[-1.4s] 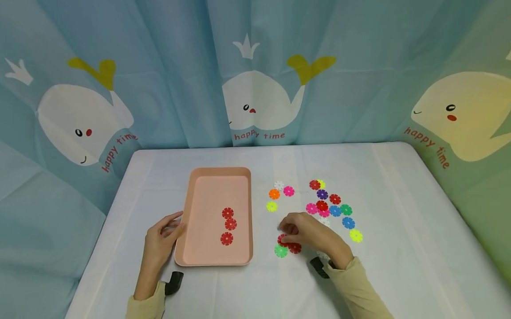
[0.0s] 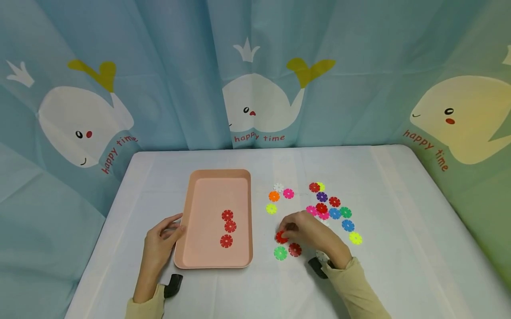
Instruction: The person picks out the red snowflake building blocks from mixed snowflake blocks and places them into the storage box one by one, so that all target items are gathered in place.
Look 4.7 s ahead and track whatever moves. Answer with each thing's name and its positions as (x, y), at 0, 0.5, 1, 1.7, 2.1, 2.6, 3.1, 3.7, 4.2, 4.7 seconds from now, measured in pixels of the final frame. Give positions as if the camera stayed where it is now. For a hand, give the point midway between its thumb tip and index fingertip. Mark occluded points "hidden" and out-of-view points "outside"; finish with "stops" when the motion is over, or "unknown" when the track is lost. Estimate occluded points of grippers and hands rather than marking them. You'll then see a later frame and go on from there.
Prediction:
red snowflake block: (281, 237) (272, 231) (261, 227) (249, 225) (239, 226) (232, 230) (233, 233) stops
right hand: (291, 238) (282, 233) (270, 227) (258, 224) (248, 226) (241, 231) (242, 232) (241, 234) (242, 232) (249, 229)

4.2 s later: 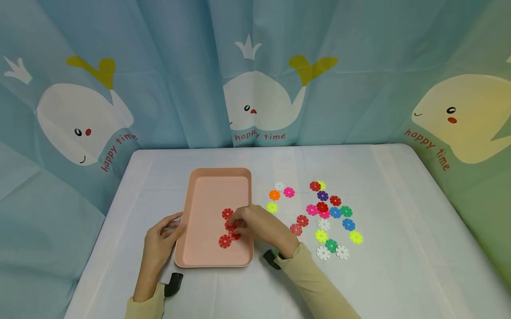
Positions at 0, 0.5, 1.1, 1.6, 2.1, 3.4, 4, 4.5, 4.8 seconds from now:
red snowflake block: (296, 229) hidden hidden hidden hidden (295, 229) (295, 228) (291, 228) (285, 226)
right hand: (242, 231) (249, 228) (263, 227) (278, 226) (292, 226) (302, 232) (301, 233) (297, 232) (292, 228)

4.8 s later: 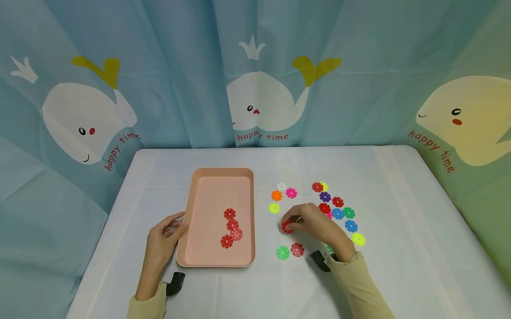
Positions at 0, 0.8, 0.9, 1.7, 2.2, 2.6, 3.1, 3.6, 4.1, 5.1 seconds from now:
red snowflake block: (287, 227) (268, 219) (266, 218) (256, 213) (248, 209) (242, 209) (239, 212) (237, 215) stops
right hand: (294, 229) (274, 221) (272, 219) (262, 213) (254, 210) (249, 210) (247, 212) (244, 215) (242, 216) (247, 213)

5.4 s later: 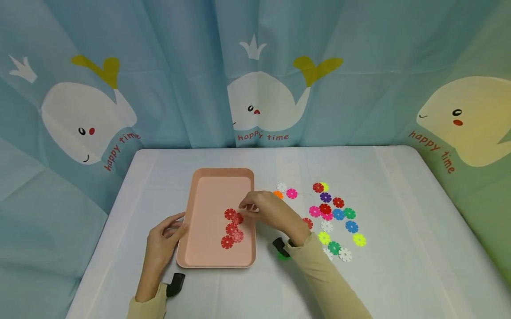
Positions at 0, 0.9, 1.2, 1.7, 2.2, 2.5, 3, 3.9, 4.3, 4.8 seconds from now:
right hand: (251, 214) (277, 214) (284, 216) (296, 217) (306, 218) (309, 219) (313, 222) (314, 226) (314, 226) (306, 223)

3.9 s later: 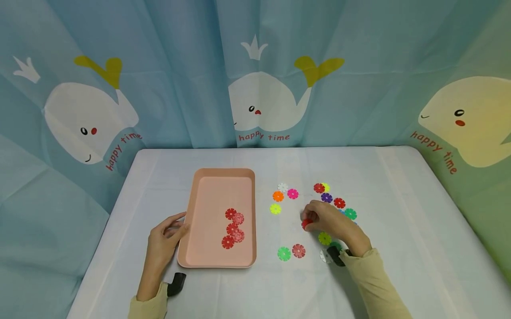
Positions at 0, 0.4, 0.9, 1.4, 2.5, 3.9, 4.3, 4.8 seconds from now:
red snowflake block: (307, 224) (307, 224) (299, 222) (291, 217) (268, 207) (246, 202) (241, 203) (238, 203)
right hand: (315, 226) (315, 226) (307, 223) (299, 219) (277, 207) (255, 202) (250, 203) (248, 203)

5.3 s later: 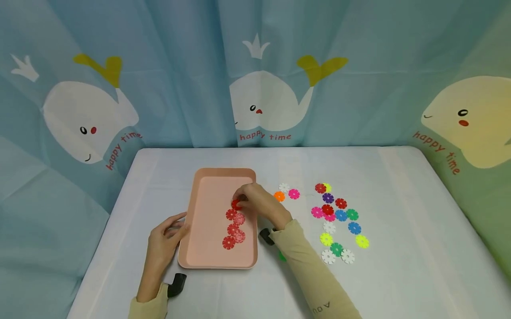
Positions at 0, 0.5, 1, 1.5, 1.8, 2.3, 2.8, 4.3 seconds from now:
right hand: (245, 205) (244, 206) (245, 202) (249, 203) (253, 204) (262, 209) (271, 214) (298, 233)

